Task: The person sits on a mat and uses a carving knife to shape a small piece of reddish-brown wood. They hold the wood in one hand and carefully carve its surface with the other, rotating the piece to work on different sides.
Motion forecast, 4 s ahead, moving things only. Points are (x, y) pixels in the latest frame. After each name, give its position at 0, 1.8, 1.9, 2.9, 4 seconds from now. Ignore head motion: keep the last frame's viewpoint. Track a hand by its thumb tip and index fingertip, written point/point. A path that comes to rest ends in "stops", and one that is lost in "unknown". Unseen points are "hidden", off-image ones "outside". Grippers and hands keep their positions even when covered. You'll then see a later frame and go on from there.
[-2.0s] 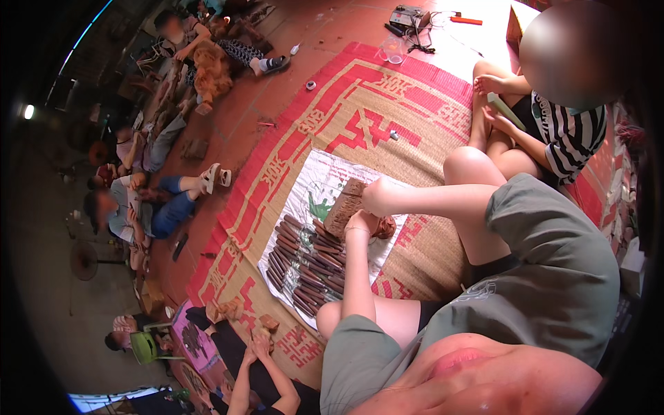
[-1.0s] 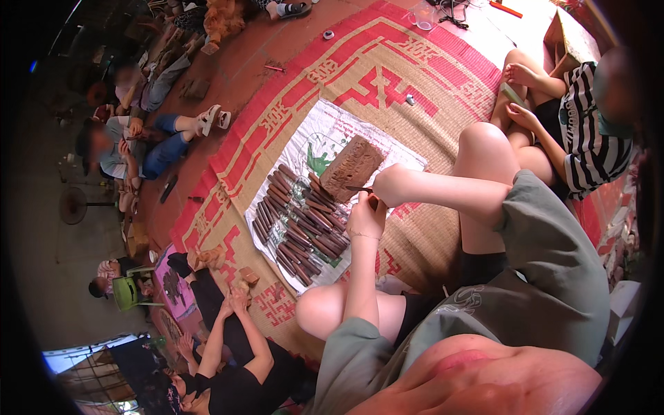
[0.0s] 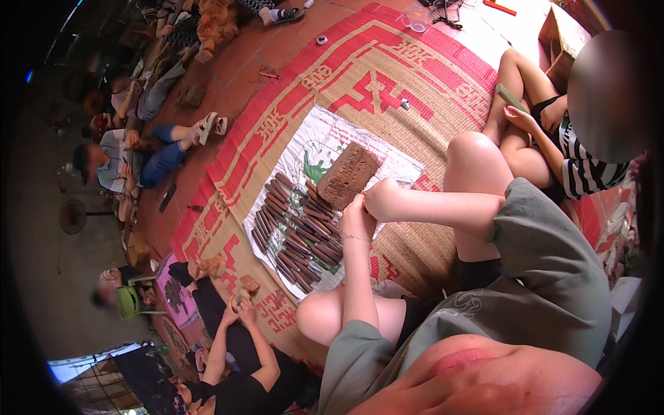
reddish-brown wooden figurine: hidden (366, 209) (367, 209) (368, 235) (345, 191)
long flat metal carving knife: hidden (360, 204) (359, 205) hidden (370, 158)
left hand: (373, 203)/(368, 197) (364, 214)/(354, 212) (361, 215)/(350, 214) (381, 262)/(376, 268) (364, 228)/(362, 230)
right hand: (383, 213)/(383, 209) (394, 214)/(392, 210) (394, 214)/(392, 210) (399, 198)/(400, 196) (399, 177)/(396, 174)

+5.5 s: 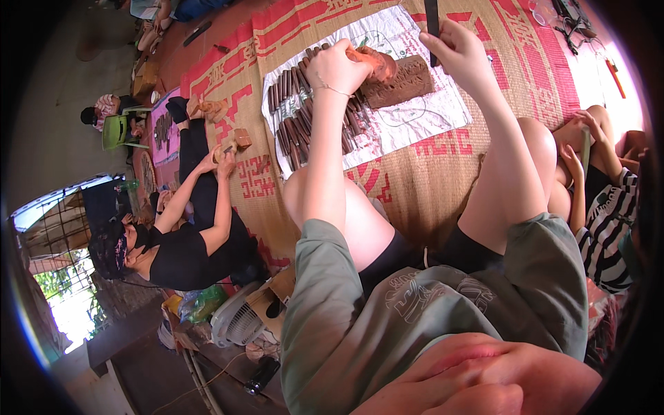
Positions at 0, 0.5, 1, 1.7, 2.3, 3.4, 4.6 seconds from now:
reddish-brown wooden figurine: (371, 64) (396, 114) (402, 123) (409, 78) (392, 69) (401, 70) (358, 62)
long flat metal carving knife: (432, 23) (482, 38) (426, 65) (474, 39) (486, 61) (519, 38) (433, 70)
left hand: (362, 67)/(352, 59) (379, 122)/(389, 93) (360, 109)/(385, 88) (391, 75)/(384, 49) (365, 73)/(372, 38) (436, 99)/(399, 54) (395, 73)/(354, 54)
right hand: (422, 37)/(429, 36) (426, 21)/(418, 21) (390, 76)/(375, 96) (425, 32)/(409, 43) (436, 24)/(404, 39) (480, 10)/(450, 9) (371, 64)/(384, 66)

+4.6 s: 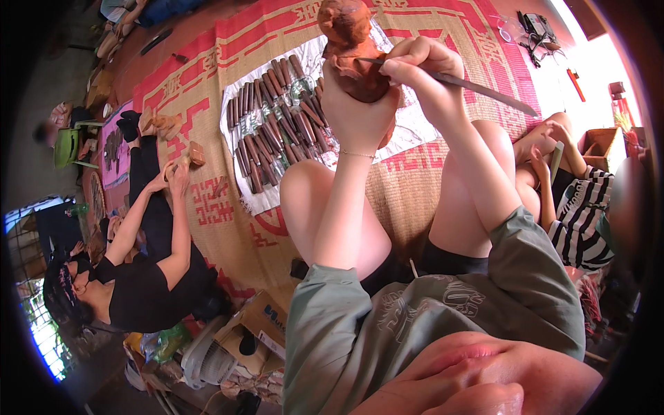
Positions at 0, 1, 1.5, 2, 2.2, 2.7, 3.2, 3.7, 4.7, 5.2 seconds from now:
reddish-brown wooden figurine: (359, 67) (360, 60) (364, 66) (368, 63) (372, 63) (371, 61) (369, 63) (369, 63) (361, 72) (364, 69)
long flat metal carving knife: (456, 81) (447, 95) (465, 101) (471, 94) (474, 95) (475, 92) (468, 94) (464, 95) (459, 86) (456, 92)
left hand: (398, 82)/(355, 59) (395, 76)/(354, 57) (403, 81)/(365, 63) (406, 79)/(370, 62) (408, 80)/(370, 62) (408, 83)/(369, 64) (406, 83)/(369, 65) (408, 82)/(370, 62) (398, 77)/(359, 58) (403, 77)/(368, 60)
right hand: (391, 68)/(404, 71) (384, 70)/(391, 71) (392, 79)/(407, 88) (397, 74)/(413, 85) (399, 74)/(415, 84) (399, 73)/(415, 82) (397, 74)/(412, 82) (397, 69)/(408, 80) (388, 69)/(397, 78) (391, 71)/(400, 77)

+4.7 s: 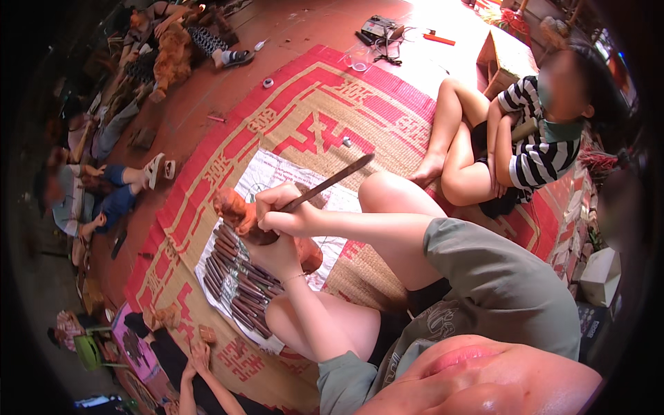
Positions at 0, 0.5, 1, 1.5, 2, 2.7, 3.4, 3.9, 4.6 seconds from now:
reddish-brown wooden figurine: (259, 226) (258, 225) (257, 221) (258, 226) (249, 236) (256, 227) stops
long flat metal carving knife: (320, 188) (319, 196) (319, 210) (318, 211) (312, 209) (308, 196) stops
left hand: (283, 211)/(252, 215) (284, 211)/(258, 213) (284, 209)/(262, 212) (283, 215)/(260, 220) (278, 228)/(246, 226) (285, 217)/(251, 218) stops

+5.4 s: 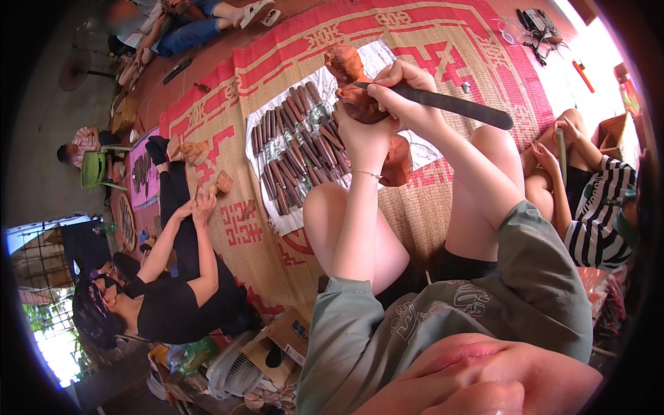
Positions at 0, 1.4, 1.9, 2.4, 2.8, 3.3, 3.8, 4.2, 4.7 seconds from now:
reddish-brown wooden figurine: (361, 101) (374, 99) (375, 98) (378, 96) (376, 94) (361, 102) (368, 113) (374, 128) (364, 126)
long flat metal carving knife: (434, 100) (442, 98) (443, 94) (452, 89) (463, 77) (459, 96) (463, 105) (469, 131) (482, 156)
left hand: (400, 109)/(365, 92) (398, 108)/(371, 95) (399, 112)/(367, 95) (399, 114)/(369, 98) (397, 110)/(361, 92) (385, 114)/(348, 98) (394, 124)/(359, 108) (406, 134)/(368, 118) (391, 141)/(359, 115)
right hand: (372, 91)/(385, 93) (384, 89)/(394, 90) (387, 82)/(400, 85) (397, 79)/(410, 83) (409, 63)/(418, 68) (408, 90)/(421, 84) (408, 107)/(422, 104) (403, 129)/(413, 128) (414, 146)/(426, 143)

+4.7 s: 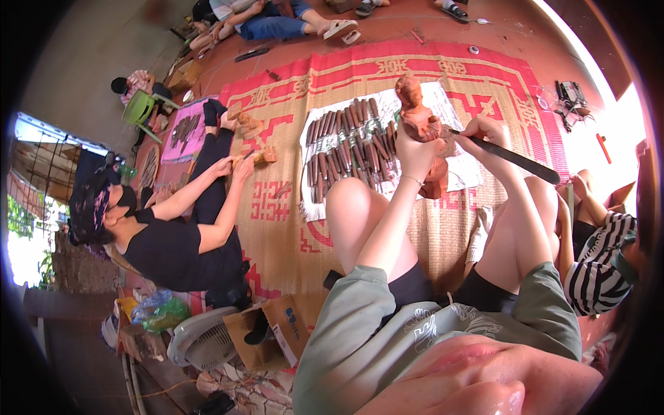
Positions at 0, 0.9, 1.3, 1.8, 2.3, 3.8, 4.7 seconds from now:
long flat metal carving knife: (505, 154) (477, 139) (469, 136) (472, 131) (481, 133) (484, 138) (486, 141)
left hand: (439, 141)/(419, 116) (437, 128)/(412, 109) (447, 131)/(420, 110) (446, 131)/(419, 109) (446, 133)/(421, 113) (449, 131)/(425, 118) (453, 131)/(428, 115)
right hand: (458, 138)/(467, 138) (435, 130)/(441, 125) (427, 125)/(436, 125) (430, 122)/(443, 126) (437, 118)/(447, 126) (441, 121)/(456, 128) (442, 123)/(454, 132)

